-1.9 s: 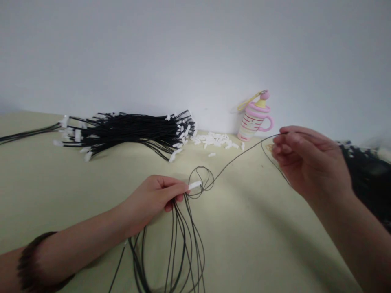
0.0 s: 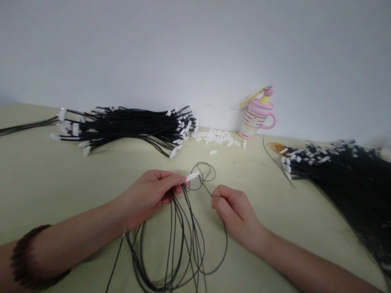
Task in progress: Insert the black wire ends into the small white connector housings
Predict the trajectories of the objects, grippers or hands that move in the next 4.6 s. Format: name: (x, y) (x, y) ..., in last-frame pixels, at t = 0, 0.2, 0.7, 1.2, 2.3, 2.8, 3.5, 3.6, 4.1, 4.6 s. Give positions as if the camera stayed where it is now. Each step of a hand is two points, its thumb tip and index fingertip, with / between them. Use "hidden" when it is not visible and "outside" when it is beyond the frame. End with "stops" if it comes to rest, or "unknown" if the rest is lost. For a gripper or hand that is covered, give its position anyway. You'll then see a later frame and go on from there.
small white connector housing: (192, 177) (193, 177) (201, 194) (201, 195) (199, 189) (200, 190) (197, 184) (196, 184) (195, 182) (194, 179)
looped bunch of black wires: (177, 226) (177, 226) (181, 239) (181, 239) (177, 235) (179, 234) (177, 233) (177, 235) (176, 234) (178, 228)
left hand: (188, 177)/(188, 189) (189, 178)/(188, 189) (196, 195)/(182, 212) (196, 196)/(185, 213) (195, 189)/(186, 205) (194, 190)/(185, 206) (191, 185)/(185, 198) (191, 184)/(185, 198) (190, 183)/(187, 195) (190, 181)/(187, 191)
right hand: (217, 198)/(217, 211) (216, 199)/(217, 213) (211, 210)/(214, 219) (210, 208)/(207, 217) (230, 181)/(232, 173) (194, 211)/(191, 225) (221, 214)/(213, 202) (261, 190)/(256, 193) (273, 152)/(267, 164) (219, 211)/(231, 222)

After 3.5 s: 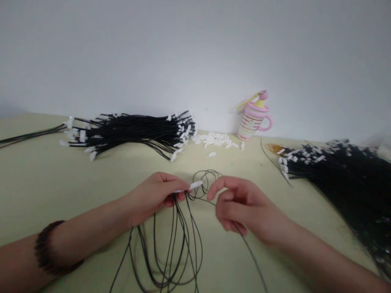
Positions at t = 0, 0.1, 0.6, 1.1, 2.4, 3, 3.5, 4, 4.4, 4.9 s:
small white connector housing: (196, 185) (195, 184) (194, 183) (193, 180) (195, 182) (199, 191) (201, 198) (201, 199) (202, 197) (197, 186)
looped bunch of black wires: (178, 230) (178, 230) (178, 230) (179, 226) (182, 227) (183, 236) (183, 239) (184, 239) (184, 239) (183, 230)
left hand: (191, 186)/(185, 198) (191, 185)/(186, 198) (190, 184)/(187, 195) (190, 182)/(187, 191) (190, 184)/(186, 198) (193, 194)/(183, 208) (197, 199)/(189, 215) (197, 199)/(188, 215) (196, 199)/(184, 214) (192, 188)/(186, 202)
right hand: (218, 211)/(211, 200) (251, 186)/(246, 188) (264, 153)/(259, 164) (217, 210)/(229, 219) (218, 214)/(230, 224) (212, 208)/(220, 217) (211, 210)/(208, 216) (211, 207)/(206, 213) (212, 206)/(209, 216) (209, 204)/(201, 199)

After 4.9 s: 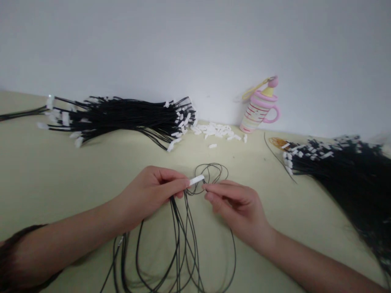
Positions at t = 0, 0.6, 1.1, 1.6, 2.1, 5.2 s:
small white connector housing: (197, 180) (198, 182) (198, 182) (199, 183) (199, 184) (204, 194)
looped bunch of black wires: (180, 228) (181, 229) (181, 230) (181, 230) (180, 231) (186, 238)
left hand: (191, 181)/(184, 196) (191, 184)/(181, 199) (191, 184)/(180, 201) stops
right hand: (210, 200)/(201, 194) (202, 207)/(196, 203) (201, 215)/(193, 211) (203, 217)/(193, 207) (202, 216)/(191, 220) (206, 204)/(202, 205)

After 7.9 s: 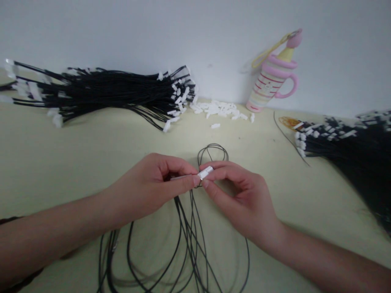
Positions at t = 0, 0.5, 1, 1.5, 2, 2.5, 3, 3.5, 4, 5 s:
left hand: (201, 179)/(198, 190) (199, 178)/(197, 188) (198, 180)/(195, 189) (199, 181)/(195, 190) (198, 180)/(193, 190) (199, 180)/(191, 192) (197, 179)/(192, 191) (197, 177)/(188, 193) (198, 176)/(190, 191) (195, 182)/(192, 192)

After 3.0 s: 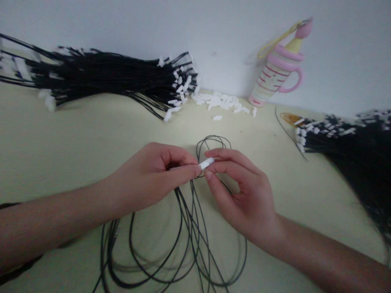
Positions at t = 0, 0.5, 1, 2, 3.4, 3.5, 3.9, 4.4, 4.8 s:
small white connector housing: (206, 164) (206, 162) (206, 162) (205, 166) (201, 156) (201, 155) (204, 159) (204, 161) (201, 158)
left hand: (199, 168)/(193, 180) (199, 166)/(189, 182) (200, 165)/(191, 180) (196, 171)/(193, 181) (197, 160)/(191, 175) (199, 159)/(190, 176) (201, 165)/(190, 178) (199, 168)/(186, 183) (197, 162)/(190, 177)
right hand: (211, 175)/(204, 173) (214, 175)/(207, 173) (214, 172)/(209, 173) (211, 175)/(207, 175) (216, 170)/(214, 170) (220, 167)/(218, 168) (218, 164)/(219, 168) (215, 166)/(213, 169) (220, 168)/(210, 161)

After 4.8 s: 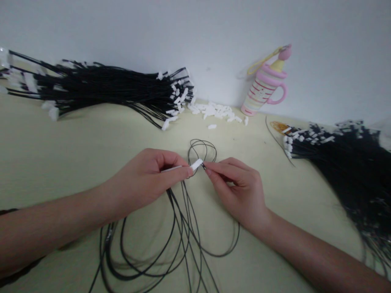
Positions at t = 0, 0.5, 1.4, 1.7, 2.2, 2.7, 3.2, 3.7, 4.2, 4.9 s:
small white connector housing: (196, 164) (197, 170) (198, 174) (199, 176) (198, 175) (195, 159) (180, 147) (195, 187) (202, 168) (202, 166)
looped bunch of black wires: (177, 216) (176, 220) (173, 223) (173, 223) (172, 223) (173, 211) (139, 214) (163, 232) (176, 226) (181, 226)
left hand: (192, 169)/(186, 182) (193, 175)/(184, 187) (197, 178)/(186, 192) (195, 178)/(186, 192) (192, 180)/(185, 189) (192, 162)/(184, 175) (167, 155)/(168, 165) (190, 190)/(183, 197) (200, 173)/(196, 179) (200, 171)/(192, 183)
right hand: (213, 174)/(204, 167) (210, 178)/(209, 179) (211, 186)/(209, 186) (211, 189)/(210, 193) (210, 186)/(208, 189) (211, 185)/(210, 188) (209, 176)/(205, 174) (237, 141)/(223, 138) (205, 193)/(215, 208) (207, 200)/(200, 205)

